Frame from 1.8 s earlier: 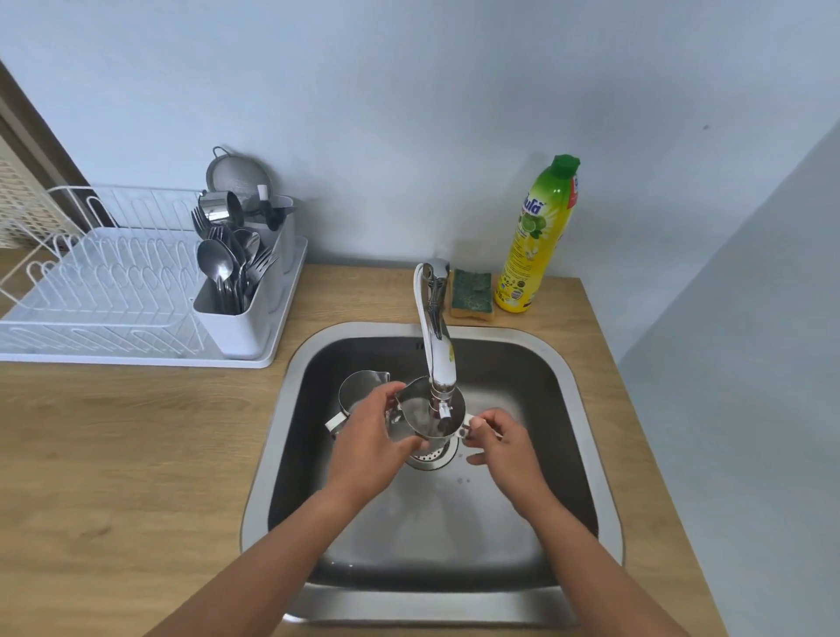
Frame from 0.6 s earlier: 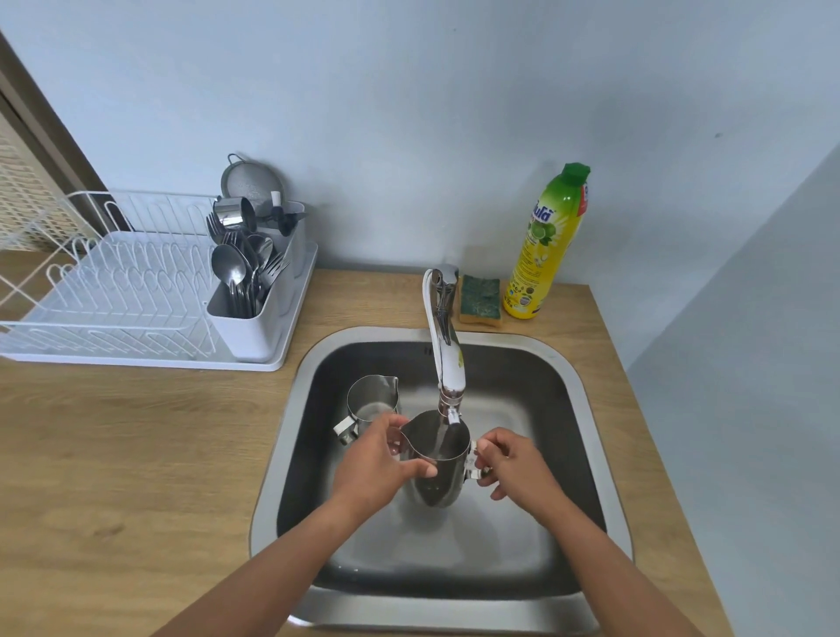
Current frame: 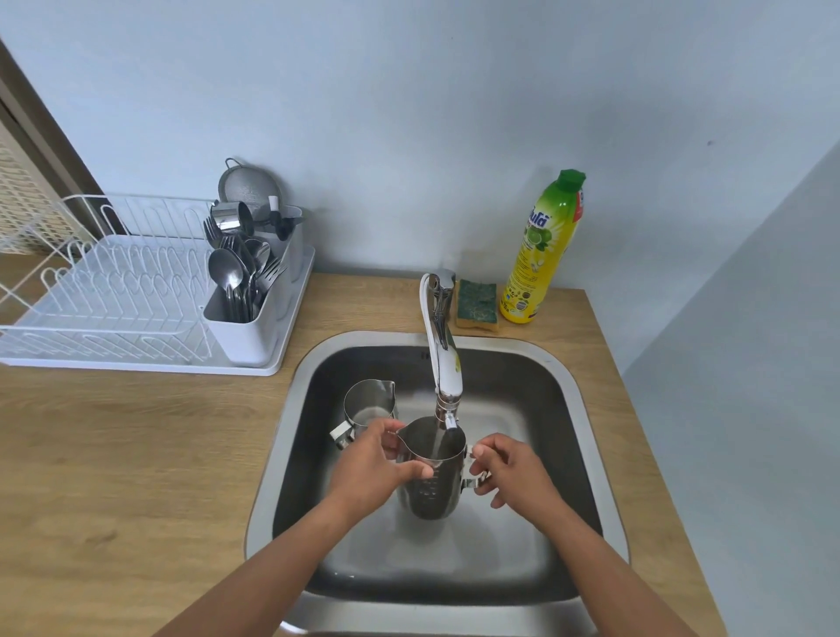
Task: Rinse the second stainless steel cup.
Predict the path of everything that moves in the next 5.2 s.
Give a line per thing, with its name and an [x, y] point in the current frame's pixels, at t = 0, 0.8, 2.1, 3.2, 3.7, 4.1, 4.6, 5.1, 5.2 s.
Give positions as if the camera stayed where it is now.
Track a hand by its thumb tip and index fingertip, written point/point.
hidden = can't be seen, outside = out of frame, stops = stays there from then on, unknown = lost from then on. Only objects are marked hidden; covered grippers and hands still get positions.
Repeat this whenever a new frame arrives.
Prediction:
large stainless steel cup with handle: [432, 466] [430, 492] [448, 491] [418, 434] [422, 500] [467, 471] [427, 427] [422, 481] [432, 485]
left hand: [434, 472]/[405, 430] [423, 450]/[418, 463] [438, 476]/[427, 466] [427, 456]/[399, 397] [431, 476]/[404, 455] [459, 498]/[436, 446] [433, 456]/[406, 395] [425, 489]/[396, 440] [432, 496]/[405, 448]
right hand: [478, 449]/[471, 459] [470, 450]/[472, 474] [475, 443]/[480, 466] [462, 441]/[453, 455] [464, 461]/[465, 483] [499, 455]/[506, 476] [470, 434]/[467, 448] [462, 458]/[465, 475] [468, 463]/[475, 481]

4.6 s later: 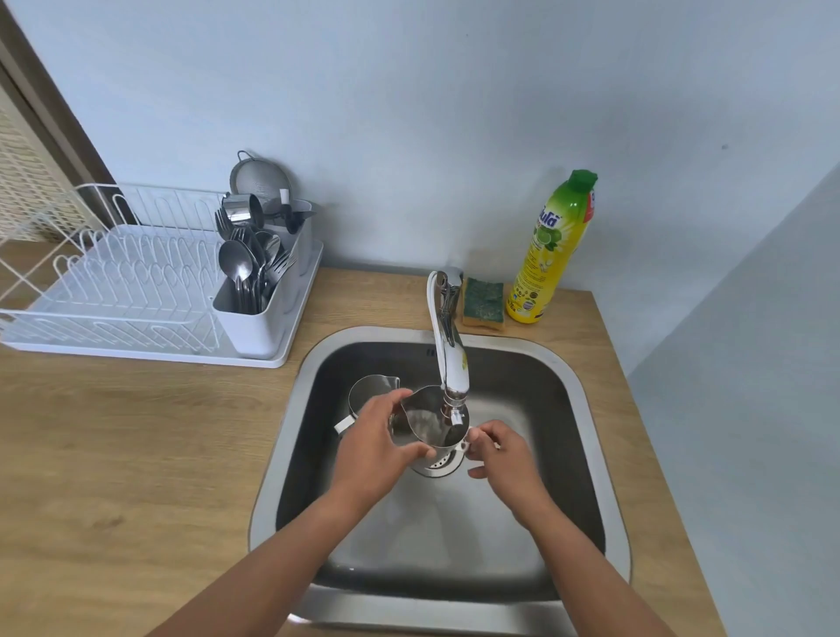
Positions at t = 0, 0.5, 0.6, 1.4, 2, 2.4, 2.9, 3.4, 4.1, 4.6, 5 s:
large stainless steel cup with handle: [432, 423] [426, 476] [435, 481] [443, 453] [438, 454] [443, 460] [441, 461] [441, 472] [431, 495] [431, 494] [439, 477]
left hand: [437, 452]/[412, 390] [428, 485]/[400, 435] [435, 492]/[409, 443] [444, 477]/[416, 424] [439, 468]/[411, 420] [444, 467]/[418, 421] [443, 467]/[416, 421] [446, 460]/[421, 431] [434, 456]/[408, 448] [426, 453]/[417, 454] [409, 410]/[408, 406]
right hand: [474, 431]/[471, 445] [466, 455]/[468, 472] [472, 460]/[479, 478] [481, 448]/[484, 458] [478, 447]/[478, 457] [484, 446]/[485, 456] [485, 449]/[483, 458] [484, 449]/[484, 459] [472, 462]/[475, 484] [472, 460]/[471, 484] [485, 457]/[477, 480]

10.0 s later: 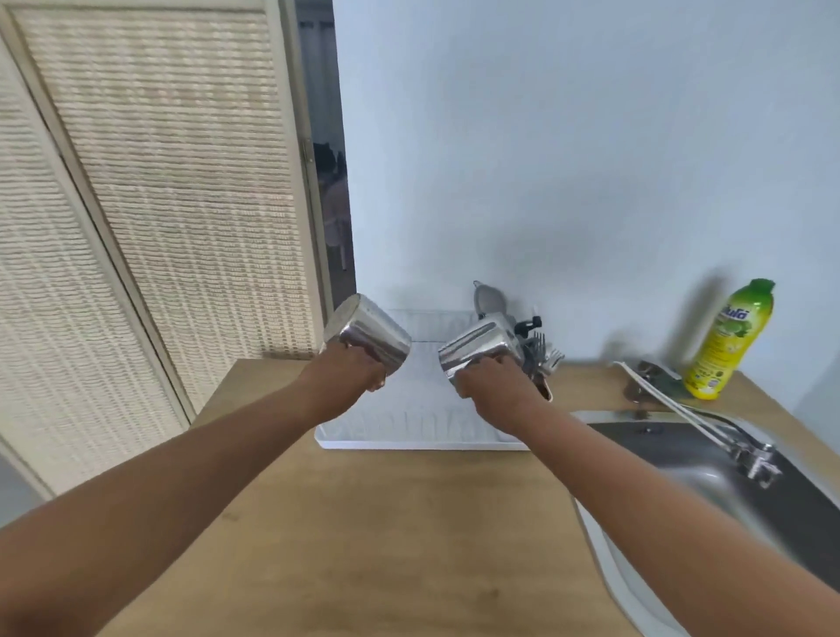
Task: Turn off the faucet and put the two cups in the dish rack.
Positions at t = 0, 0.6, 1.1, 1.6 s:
large stainless steel cup with handle: [478, 348] [451, 353] [444, 368] [443, 368]
small stainless steel cup with handle: [369, 334] [387, 348] [395, 363] [394, 367]
left hand: [360, 374]/[373, 378] [372, 380]/[371, 389] [377, 395]/[387, 404] [382, 392]/[394, 365]
right hand: [483, 385]/[461, 389] [455, 387]/[449, 394] [439, 401]/[428, 405] [447, 383]/[441, 360]

